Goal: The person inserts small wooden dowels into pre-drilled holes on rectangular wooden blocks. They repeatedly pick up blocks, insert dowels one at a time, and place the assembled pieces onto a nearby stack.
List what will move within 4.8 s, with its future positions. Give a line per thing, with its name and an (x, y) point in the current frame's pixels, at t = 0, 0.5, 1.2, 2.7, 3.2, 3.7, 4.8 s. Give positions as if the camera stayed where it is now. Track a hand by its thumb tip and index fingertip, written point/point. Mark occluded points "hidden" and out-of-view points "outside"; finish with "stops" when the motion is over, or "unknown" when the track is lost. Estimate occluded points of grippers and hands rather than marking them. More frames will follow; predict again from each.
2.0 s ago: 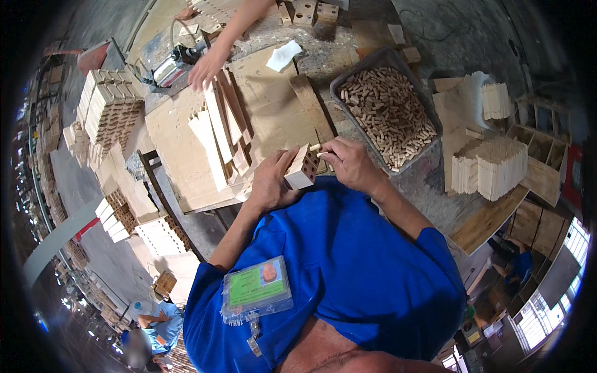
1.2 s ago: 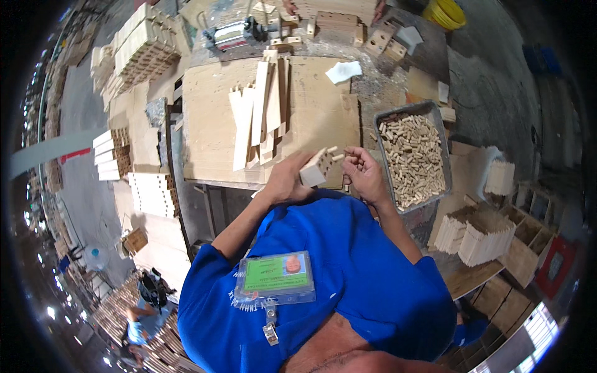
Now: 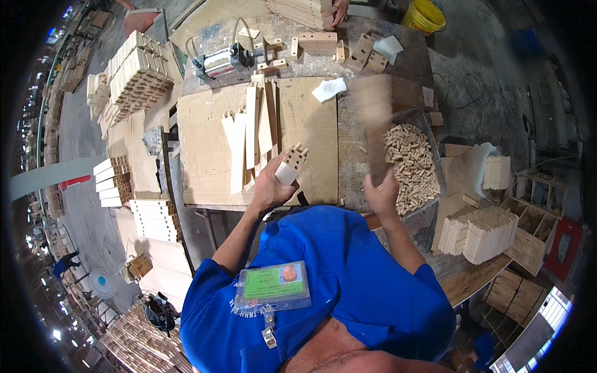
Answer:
bundle of drilled wooden bars: (287, 171) (277, 155) (273, 149) (305, 184) (304, 185) (302, 181) (293, 172)
flat wooden striking stick: (375, 131) (353, 159) (344, 156) stops
small wooden dowel: hidden hidden hidden (324, 171) (323, 169) (320, 164) (311, 152)
small wooden dowel: hidden hidden hidden hidden (377, 146) (343, 163) (318, 158)
left hand: (295, 184)/(289, 154) (291, 156)/(281, 136) (288, 145)/(276, 125) (305, 197)/(308, 170) (308, 194)/(307, 174) (313, 189)/(309, 173) (309, 182)/(300, 163)
right hand: (363, 180)/(375, 165) (353, 186)/(364, 171) (376, 158)/(385, 148) (332, 174)/(333, 170) (378, 146)/(379, 140) (348, 165)/(347, 161) (347, 183)/(358, 160)

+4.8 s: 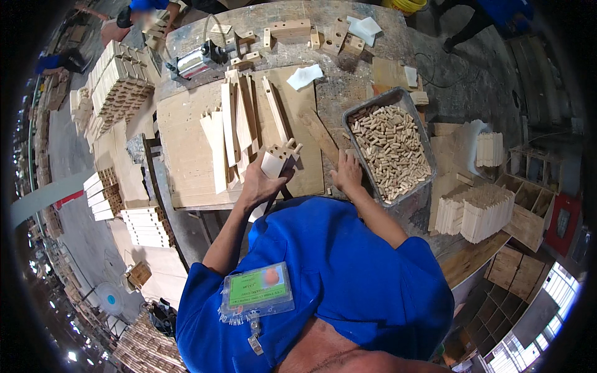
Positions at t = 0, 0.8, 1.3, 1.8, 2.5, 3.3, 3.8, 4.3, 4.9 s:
bundle of drilled wooden bars: (273, 165) (262, 161) (261, 158) (227, 108) (285, 163) (292, 173) (285, 182) (280, 178) (287, 182)
flat wooden striking stick: (324, 142) (368, 120) (306, 147) (329, 146) (320, 135) stops
left hand: (291, 174)/(280, 155) (277, 165)/(267, 153) (275, 163)/(267, 151) (244, 111)/(236, 111) (299, 174)/(292, 158) (296, 185)/(299, 150) (294, 189)/(292, 164) (285, 189)/(282, 149) (278, 197)/(287, 155)
right hand: (333, 171)/(343, 147) (345, 151)/(355, 142) (331, 175)/(337, 156) (329, 173)/(342, 158) (351, 123)/(358, 125) (315, 164)/(307, 156) (322, 162)/(316, 153) (320, 163)/(314, 153) (310, 170)/(308, 164)

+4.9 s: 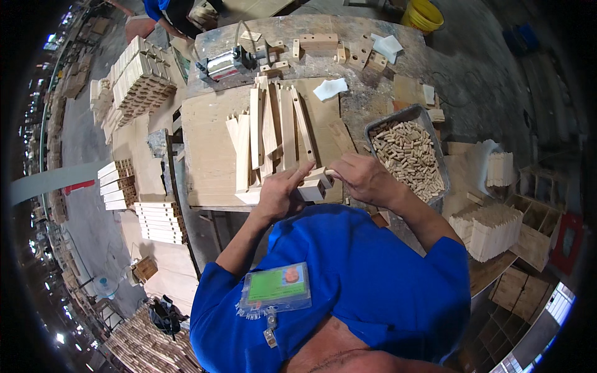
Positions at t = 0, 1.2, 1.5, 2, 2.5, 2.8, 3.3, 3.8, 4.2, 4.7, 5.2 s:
bundle of drilled wooden bars: (311, 187) (306, 176) (306, 175) (304, 174) (309, 179) (303, 172) (292, 166) (285, 167) (288, 162) (254, 120) (287, 152)
flat wooden striking stick: (345, 144) (345, 144) (345, 144) (345, 144) (345, 144) (345, 144) (350, 148) (364, 119) (360, 126) (358, 151) (389, 141)
small wooden dowel: (328, 173) (320, 152) (317, 151) (315, 150) (325, 158) (312, 146) (297, 141) hidden hidden hidden hidden
small wooden dowel: hidden hidden hidden (332, 157) (333, 165) (320, 152) (307, 144) hidden hidden hidden hidden
left hand: (301, 201)/(313, 161) (311, 188)/(311, 155) (311, 186)/(309, 154) (311, 185)/(309, 150) (307, 192)/(310, 154) (310, 185)/(305, 152) (300, 175)/(288, 155) (287, 178)/(278, 158) (295, 170)/(283, 150) (271, 121)/(247, 108) (303, 157)/(288, 148)
right hand: (336, 175)/(335, 169) (378, 144)/(381, 145) (379, 147)/(383, 148) (339, 158)/(340, 152) (336, 164)/(338, 161) (348, 154)/(354, 138) (352, 177)/(363, 165) (365, 157)/(375, 151) (356, 160)/(367, 150) (348, 179)/(362, 167) (365, 147)/(372, 135)

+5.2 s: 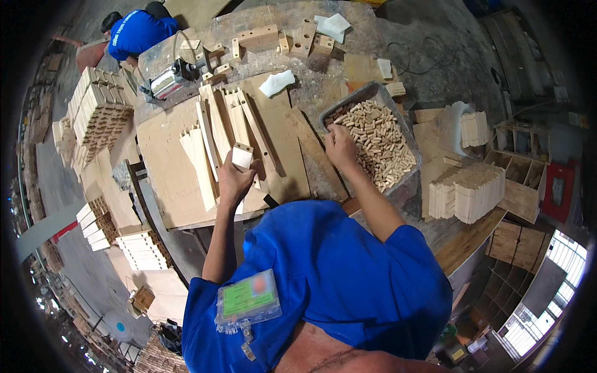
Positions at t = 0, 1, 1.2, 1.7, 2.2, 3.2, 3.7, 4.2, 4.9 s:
bundle of drilled wooden bars: (242, 159) (278, 176) (281, 185) (275, 182) (275, 180) (271, 174) (273, 174) (256, 169) (249, 156)
flat wooden striking stick: (317, 154) (317, 154) (317, 154) (317, 154) (317, 154) (317, 154) (317, 154) (304, 148) (271, 162)
small wooden dowel: hidden (290, 168) (294, 178) (286, 168) (283, 166) (278, 161) (281, 163) hidden hidden
small wooden dowel: hidden hidden hidden hidden hidden (286, 169) (286, 170) (264, 156) hidden
left hand: (258, 161)/(242, 155) (279, 187)/(278, 163) (276, 195)/(277, 176) (278, 192)/(274, 174) (278, 190)/(272, 168) (275, 183)/(268, 162) (268, 184)/(262, 171) (265, 174)/(249, 162) (249, 163)/(236, 158)
right hand: (323, 136)/(328, 123) (294, 170)/(294, 164) (296, 179)/(297, 173) (333, 127)/(334, 127) (333, 129)/(336, 127) (291, 169)/(292, 166) (286, 170)/(291, 167) (315, 168)/(325, 143) (314, 175)/(322, 153)

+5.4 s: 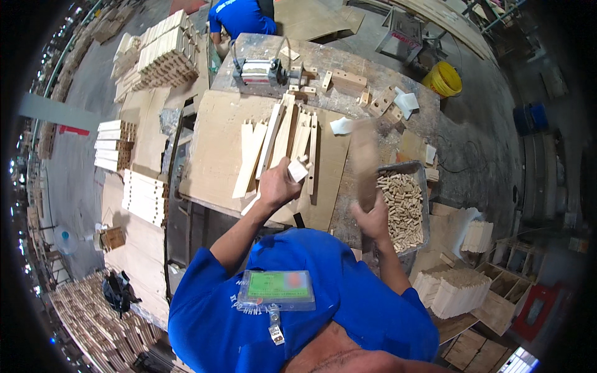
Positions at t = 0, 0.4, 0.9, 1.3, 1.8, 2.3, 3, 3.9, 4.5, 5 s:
bundle of drilled wooden bars: (295, 172) (292, 169) (302, 151) stops
flat wooden striking stick: (365, 168) (363, 179) (355, 184) stops
bundle of drilled wooden bars: hidden hidden (139, 212) (135, 213) (137, 209) (138, 216) (141, 217) (293, 193) (286, 198) (302, 198)
left hand: (301, 177)/(289, 170) (308, 166)/(294, 153) (236, 151)/(213, 145) (167, 206)/(147, 220) (166, 207)/(147, 216) (165, 223)/(146, 230) (163, 229)/(168, 223) (306, 218)/(295, 168) (289, 209)/(291, 184) (307, 211)/(308, 182)
right hand: (354, 205)/(364, 191) (354, 208)/(365, 196) (349, 206)/(363, 193) (346, 194)/(363, 179) (347, 193)/(365, 177) (346, 195)/(364, 178) (328, 174)/(340, 150) (284, 209)/(298, 176) (384, 199)/(387, 197) (394, 188)/(395, 187)

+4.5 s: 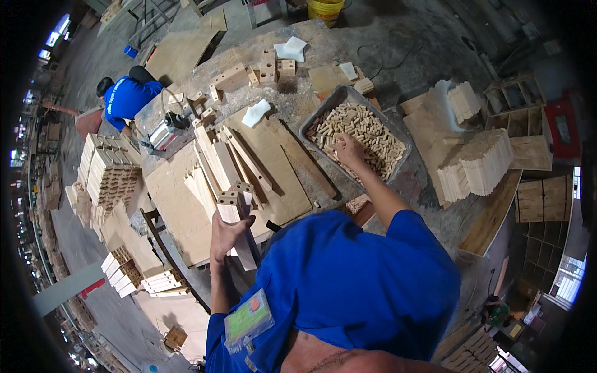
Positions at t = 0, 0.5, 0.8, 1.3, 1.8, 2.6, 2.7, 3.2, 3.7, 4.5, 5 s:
bundle of drilled wooden bars: (237, 214) (246, 205) (249, 206) (257, 215) (265, 212) (262, 203) (262, 202) (264, 196) (257, 194) (264, 195) (263, 199)
small wooden dowel: hidden hidden (292, 152) (261, 189) (271, 193) (281, 179) (280, 178) (280, 171) (268, 165) (281, 167) (279, 171)
left hand: (250, 219)/(240, 198) (262, 211)/(249, 186) (264, 217)/(253, 185) (270, 231)/(260, 189) (276, 234)/(268, 189) (272, 223)/(265, 188) (272, 221)/(265, 187) (272, 219)/(262, 189) (267, 212)/(262, 193) (276, 210)/(266, 182) (274, 214)/(263, 185)
right hand: (336, 141)/(338, 136) (337, 124)/(338, 123) (293, 155)/(292, 152) (275, 186)/(273, 179) (285, 192)/(282, 186) (278, 212)/(265, 181) (276, 209)/(264, 182) (278, 197)/(268, 176) (328, 147)/(332, 142) (292, 170)/(292, 169) (288, 178)/(289, 173)

